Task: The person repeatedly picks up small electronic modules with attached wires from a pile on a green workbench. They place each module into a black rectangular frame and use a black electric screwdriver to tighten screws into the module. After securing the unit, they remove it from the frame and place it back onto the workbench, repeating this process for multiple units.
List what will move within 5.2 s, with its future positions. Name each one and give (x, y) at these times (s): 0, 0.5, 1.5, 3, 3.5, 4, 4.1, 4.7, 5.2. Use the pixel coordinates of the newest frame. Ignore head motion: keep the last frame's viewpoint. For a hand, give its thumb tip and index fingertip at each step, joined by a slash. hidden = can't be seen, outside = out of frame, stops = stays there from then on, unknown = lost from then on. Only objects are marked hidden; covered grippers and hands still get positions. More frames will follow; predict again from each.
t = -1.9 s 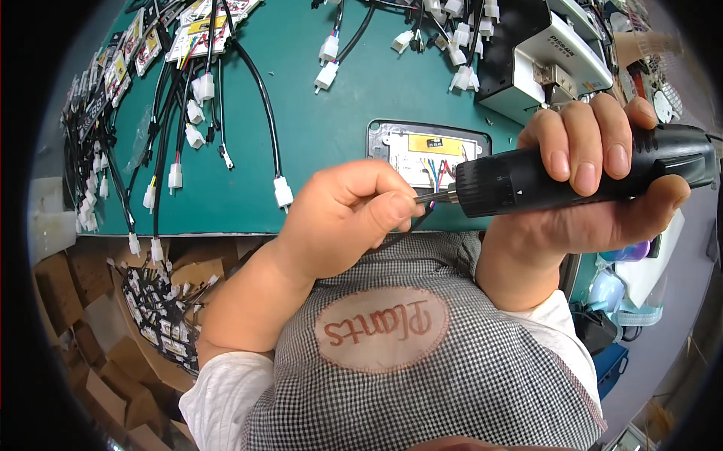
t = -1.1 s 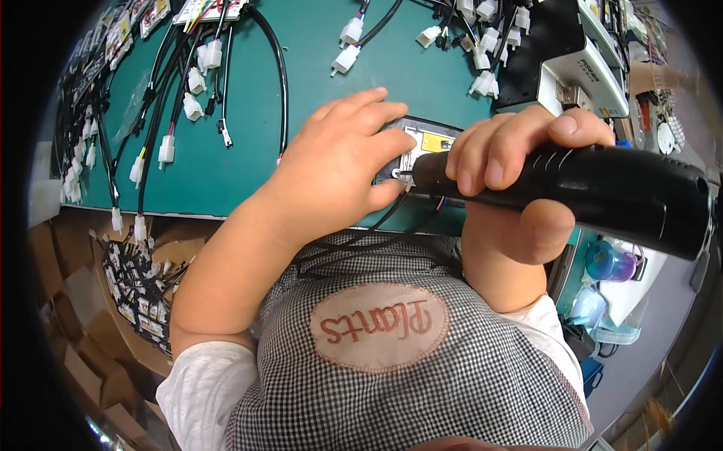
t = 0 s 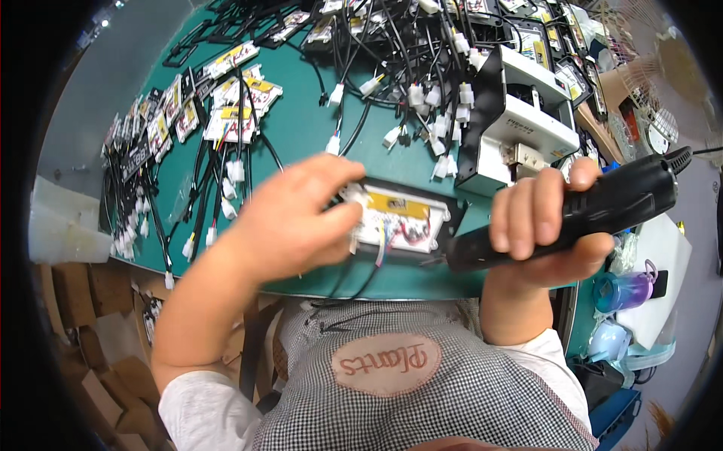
black electric screwdriver: (571, 214) (575, 197) (561, 184) (546, 176) (585, 197) (628, 217) (623, 216) (591, 205) (630, 220)
white display module with wires: (232, 124) (232, 124) (232, 124) (219, 126) (173, 161) (126, 207) (209, 213) (220, 194) (150, 193)
black rectangular plastic frame: hidden hidden (219, 25) (405, 234) stops
left hand: (341, 232)/(352, 205) outside (218, 14)/(212, 21) (199, 144)/(202, 108) unknown
right hand: (612, 250)/(573, 169) (610, 223)/(574, 163) (582, 214)/(549, 158) (586, 174)/(554, 130) (628, 202)/(607, 147) (659, 231)/(657, 183) (659, 228)/(655, 182) (653, 236)/(645, 188) (666, 236)/(661, 188)

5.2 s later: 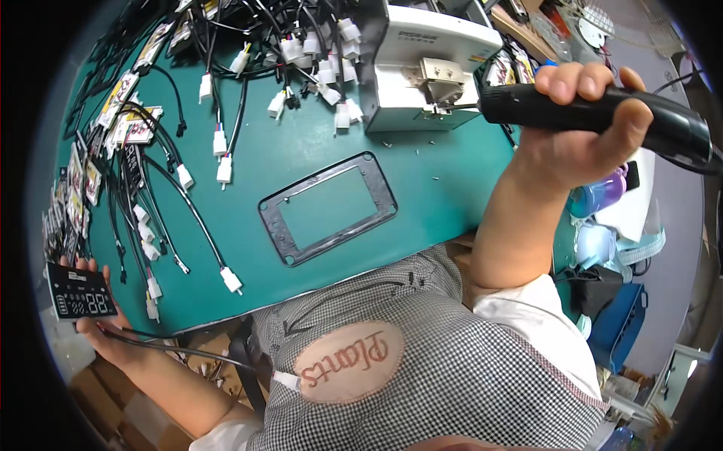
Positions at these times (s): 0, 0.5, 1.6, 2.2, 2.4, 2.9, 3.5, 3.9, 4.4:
black electric screwdriver: (593, 113) (559, 82) (536, 173) (534, 179) (522, 160) (505, 142) (459, 122) (440, 108) (532, 143)
white display module with wires: (81, 291) (100, 279) (310, 195) (323, 207) (332, 199) (339, 197) (333, 197) (330, 199) (337, 196)
black rectangular plastic frame: (328, 209) (328, 209) (328, 209) (330, 201) (336, 196) stops
left hand: (79, 320)/(73, 263) (115, 308)/(91, 253) (373, 232)/(363, 224) (339, 237)/(338, 184) (326, 231)/(331, 193) (332, 229)/(334, 193) (327, 229)/(332, 192) stops
right hand: (647, 127)/(624, 68) (598, 66)/(573, 31) (638, 205)/(598, 113) (634, 220)/(600, 125) (612, 185)/(571, 102) (586, 157)/(534, 80) (519, 108)/(487, 50) (417, 144)/(403, 57) (568, 147)/(544, 80)

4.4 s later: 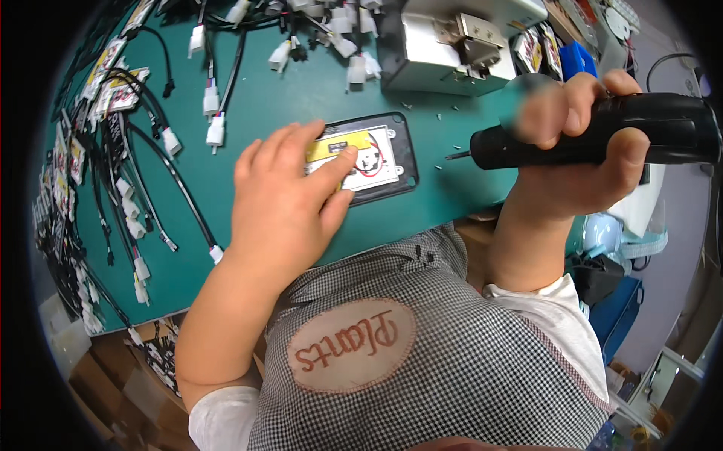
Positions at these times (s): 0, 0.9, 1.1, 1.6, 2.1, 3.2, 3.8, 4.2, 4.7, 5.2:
black electric screwdriver: (593, 133) (605, 220) (607, 222) (571, 210) (551, 172) (593, 83) (618, 75) (590, 102) (353, 186) (322, 206)
white display module with wires: (352, 160) (340, 169) (340, 169) (348, 163) (345, 163) (346, 164) (349, 164) (350, 163) (327, 153) (329, 146)
black rectangular plastic frame: (356, 160) (340, 172) (340, 172) (350, 165) (348, 164) (349, 165) (351, 165) (352, 163) (328, 137) hidden
left hand: (333, 197)/(350, 156) (418, 212)/(415, 213) (417, 233)/(419, 239) (316, 191)/(328, 159) (317, 197)/(330, 161) (313, 200)/(327, 161) (295, 208)/(316, 162) (300, 206)/(311, 151) (311, 195)/(299, 128) (316, 199)/(309, 128)
right hand: (632, 148)/(612, 70) (669, 295)/(675, 186) (675, 287)/(679, 185) (609, 265)/(612, 141) (503, 225)/(502, 81) (661, 87)/(626, 25) (670, 79)/(650, 43) (679, 125)/(641, 28) (429, 277)/(314, 49) (280, 293)/(265, 108)

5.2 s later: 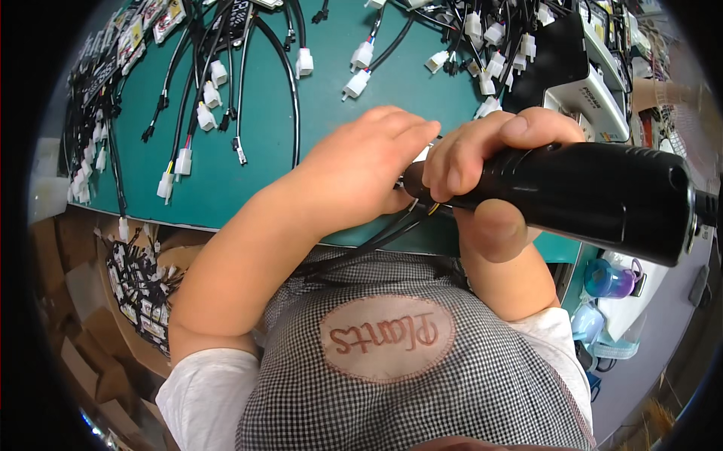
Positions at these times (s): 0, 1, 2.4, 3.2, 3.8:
black electric screwdriver: (559, 192) (638, 192) (621, 155) (612, 172) (617, 162)
black rectangular plastic frame: hidden hidden outside (408, 160) (412, 171)
right hand: (485, 236)/(517, 111) (669, 228)/(653, 156) (652, 183)/(617, 130) (662, 198)/(645, 122) (656, 188)/(632, 120)

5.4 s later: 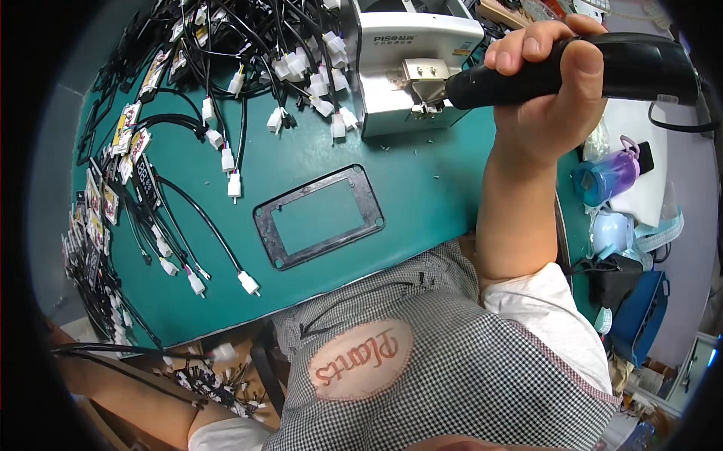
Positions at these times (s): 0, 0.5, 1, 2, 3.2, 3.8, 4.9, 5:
black electric screwdriver: (559, 73) (552, 72) (519, 70) (411, 111) (542, 60) (463, 157) (549, 65) (539, 54)
white display module with wires: hidden hidden (63, 322) (329, 210) (344, 204) stops
black rectangular plastic frame: (319, 216) (319, 216) (319, 216) (332, 210) (347, 204) stops
right hand: (602, 69)/(570, 14) (613, 58)/(579, 5) (574, 49)/outside (415, 122)/(407, 48) (595, 23)/(559, 19) (506, 176)/(455, 97) (604, 37)/(563, 9) (595, 4)/outside

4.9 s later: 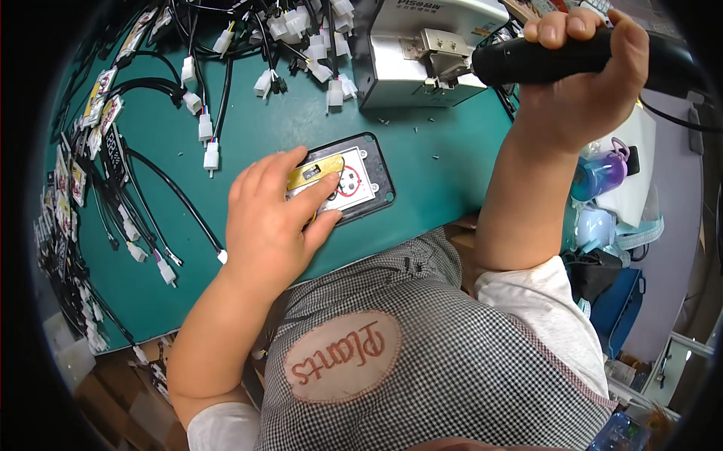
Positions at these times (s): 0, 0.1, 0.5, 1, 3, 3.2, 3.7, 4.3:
black electric screwdriver: (582, 59) (565, 47) (502, 112) (272, 165) (372, 52) (365, 55) (419, 31) (400, 32)
white display module with wires: (331, 183) (330, 181) (326, 186) (294, 192) hidden hidden hidden hidden
black rectangular plastic frame: (334, 184) (334, 181) (325, 188) (282, 182) hidden hidden hidden hidden
left hand: (325, 216)/(329, 179) (324, 217)/(330, 179) (294, 220)/(299, 171) (285, 224)/(279, 193) (174, 2)/outside (179, 61)/(178, 27) (200, 99)/(205, 76) (117, 47)/(106, 45)
right hand: (641, 48)/(604, 12) (630, 15)/outside (632, 120)/(538, 1) (300, 169)/(223, 75) (351, 43)/(321, 29) (342, 48)/(315, 34) (436, 86)/(351, 51) (406, 119)/(339, 68)

